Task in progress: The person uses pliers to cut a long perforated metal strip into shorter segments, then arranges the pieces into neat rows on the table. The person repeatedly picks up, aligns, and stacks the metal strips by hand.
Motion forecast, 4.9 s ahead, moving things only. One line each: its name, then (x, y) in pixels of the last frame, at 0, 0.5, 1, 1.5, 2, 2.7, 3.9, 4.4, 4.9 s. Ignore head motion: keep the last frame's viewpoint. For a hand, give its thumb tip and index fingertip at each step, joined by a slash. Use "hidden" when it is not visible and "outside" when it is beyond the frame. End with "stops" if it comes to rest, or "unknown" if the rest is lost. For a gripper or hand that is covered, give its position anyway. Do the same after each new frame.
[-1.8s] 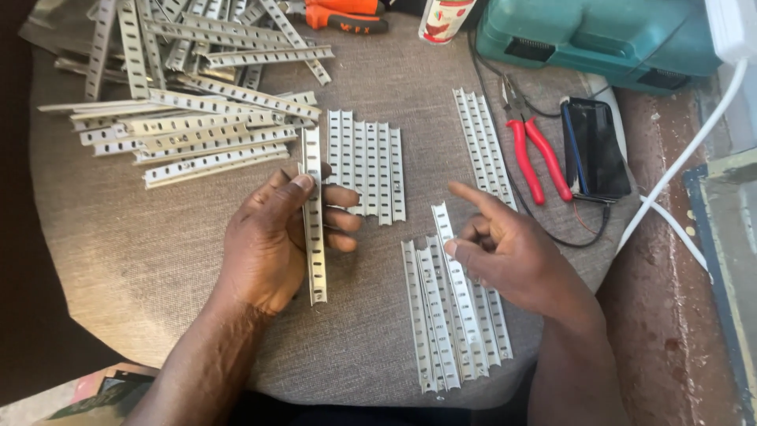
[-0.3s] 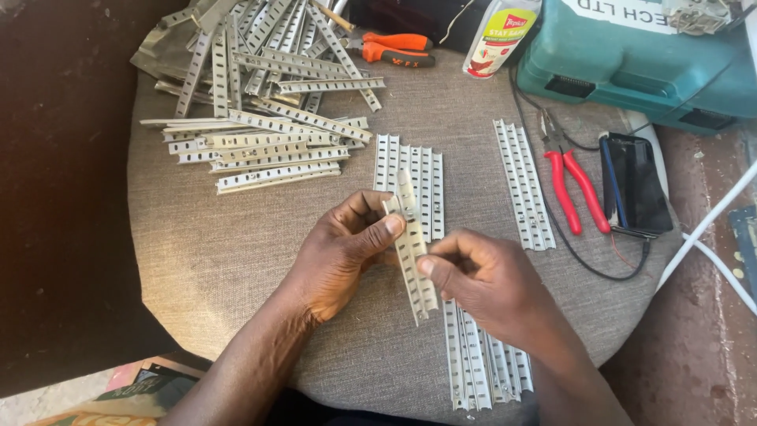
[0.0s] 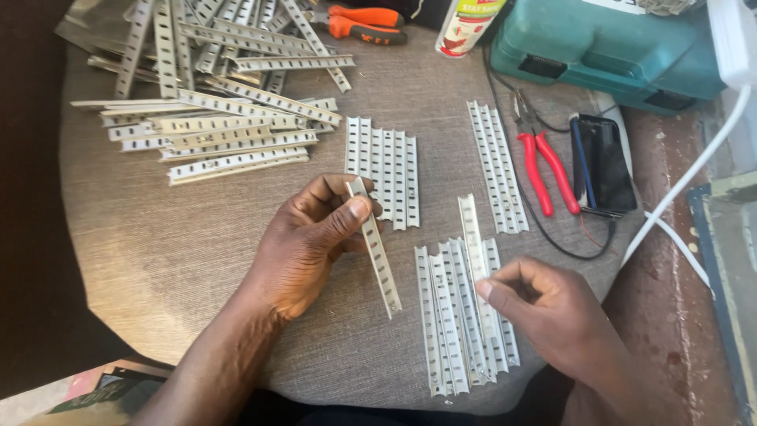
perforated metal strip: (375, 248) (375, 252) (373, 249) (376, 251) (389, 261) (501, 309) (404, 188) (400, 199) (400, 199)
perforated metal strip: (478, 266) (489, 307) (482, 309) (485, 310) hidden hidden hidden hidden hidden
perforated metal strip: (276, 101) (276, 101) (276, 101) (276, 101) (276, 101) (276, 101) (276, 101) (276, 101) (296, 117)
left hand: (364, 205)/(363, 196) (366, 208)/(366, 198) (361, 206)/(362, 195) (369, 207)/(364, 197) (388, 226)/(374, 222) (349, 202)/(355, 189) (319, 197)/(323, 181) (355, 197)/(361, 180) (320, 129)/(324, 112)
right hand: (480, 288)/(486, 303) (490, 323)/(504, 344) (485, 324)/(502, 349) (499, 297)/(500, 313) (396, 284)/(405, 294) (503, 323)/(511, 339) (417, 191)/(420, 207) (423, 138)/(434, 171) (465, 118)/(468, 158)

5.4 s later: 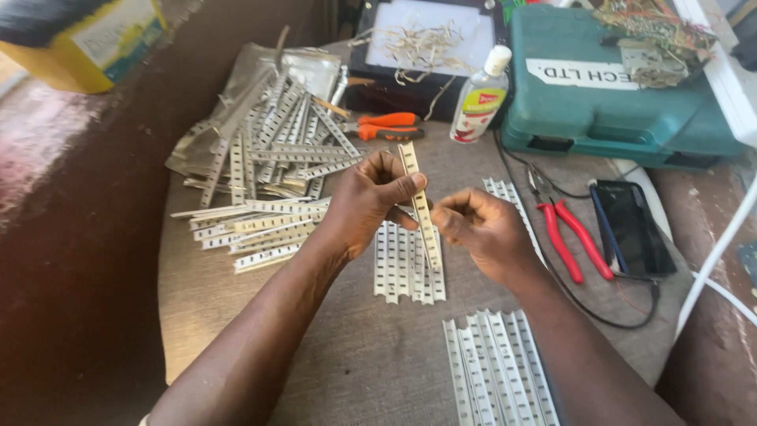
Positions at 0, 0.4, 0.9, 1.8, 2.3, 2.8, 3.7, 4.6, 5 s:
perforated metal strip: (421, 207) (429, 217) (539, 207) (543, 376) (563, 381) (563, 381) (563, 381) hidden hidden
perforated metal strip: hidden hidden hidden hidden hidden (358, 217) (367, 195) (438, 223) (442, 239)
perforated metal strip: hidden hidden hidden hidden hidden hidden (370, 197) (442, 229) (447, 244)
left hand: (425, 177)/(410, 181) (434, 193)/(422, 200) (393, 172)/(397, 182) (386, 171)/(385, 182) (369, 156)/(367, 169) (368, 227)/(369, 210) (370, 190)/(367, 188) (441, 221)/(440, 210) (439, 226)/(437, 217)
right hand: (437, 217)/(440, 218) (437, 231)/(443, 223) (540, 213)/(542, 210) (539, 372)/(544, 375) (579, 333)/(581, 337) (616, 320)/(622, 327) (585, 235)/(592, 238) (446, 269)/(453, 249) (460, 266)/(453, 255)

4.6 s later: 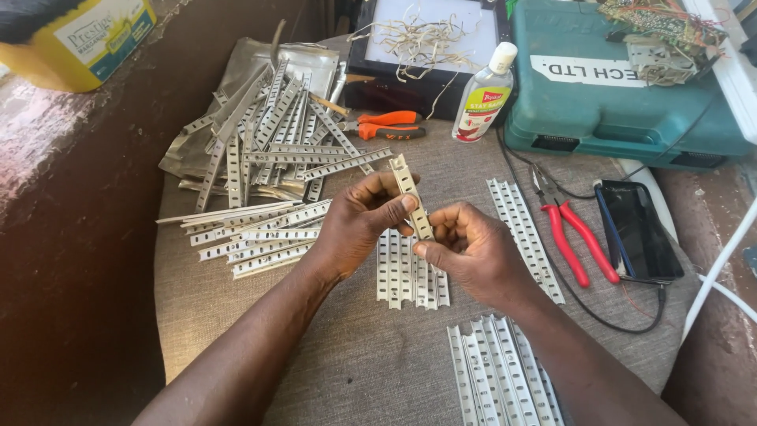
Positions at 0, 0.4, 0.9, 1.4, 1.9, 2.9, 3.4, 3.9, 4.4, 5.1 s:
perforated metal strip: (410, 199) (415, 215) (411, 216) (399, 208) (405, 233) (406, 258) stops
perforated metal strip: (414, 204) (420, 219) (428, 229) (450, 216) (437, 228) (423, 255) stops
perforated metal strip: hidden hidden hidden hidden hidden hidden (328, 203) (335, 202) (339, 165) (375, 189)
perforated metal strip: hidden hidden hidden hidden hidden hidden hidden hidden (350, 167) (391, 201)
left hand: (415, 196)/(414, 187) (413, 202)/(412, 194) (418, 221)/(415, 209) (402, 203)/(406, 194) (410, 224)/(398, 172) (372, 205)/(382, 186) (319, 189)/(322, 177) (336, 210)/(335, 199) (341, 187)/(343, 153) (395, 169)/(391, 158)
right hand: (422, 247)/(430, 227) (436, 244)/(431, 234) (437, 249)/(433, 245) (453, 231)/(457, 225) (436, 241)/(434, 215) (430, 239)/(430, 247) (456, 219)/(457, 224) (450, 225)/(448, 231) (453, 221)/(449, 228) (429, 242)/(427, 234)

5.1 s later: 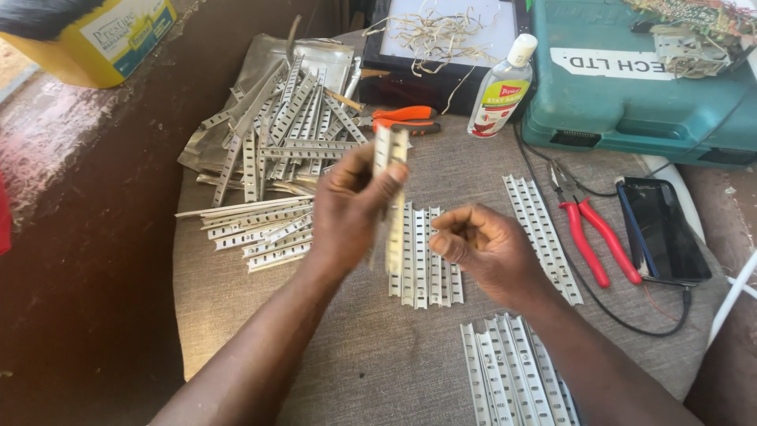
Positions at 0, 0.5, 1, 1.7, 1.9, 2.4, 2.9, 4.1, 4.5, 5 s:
perforated metal strip: (381, 189) (391, 208) (405, 221) (504, 330) (490, 368) (515, 376) stops
perforated metal strip: (397, 201) (435, 225) (421, 234) (522, 347) (519, 380) (536, 379) stops
long perforated metal strip: hidden (303, 215) (303, 215) (303, 215) (303, 215) (303, 215) (303, 215) (481, 215) (468, 235) (473, 238)
left hand: (402, 169)/(397, 159) (395, 175)/(417, 174) (406, 190)/(431, 177) (385, 182)/(404, 163) (391, 185)/(408, 166) (374, 171)/(389, 163) (345, 188)/(347, 184) (453, 238)/(447, 225) (469, 235)/(466, 223) (459, 234)/(460, 225)
right hand: (435, 243)/(434, 235) (440, 244)/(439, 247) (424, 248)/(423, 247) (517, 363)/(520, 374) (516, 386)/(513, 399) (525, 364)/(527, 377) (510, 230)/(502, 227) (479, 212)/(468, 206) (493, 203)/(474, 207) (496, 198)/(489, 178)

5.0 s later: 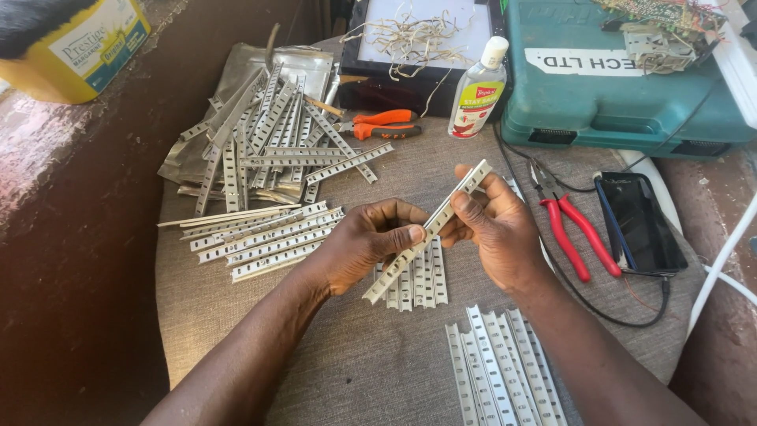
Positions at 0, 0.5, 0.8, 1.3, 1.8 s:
long perforated metal strip: (423, 235) (408, 224) (407, 225) (444, 242) (521, 238)
perforated metal strip: (453, 201) (495, 179) (505, 205) (482, 240) (572, 226)
left hand: (423, 233)/(426, 224) (407, 231)/(417, 217) (406, 229)/(412, 213) (445, 256)/(443, 236) (385, 204)/(391, 195)
right hand: (457, 197)/(453, 178) (513, 172)/(503, 159) (510, 180)/(496, 172) (455, 216)/(448, 212) (524, 201)/(537, 214)

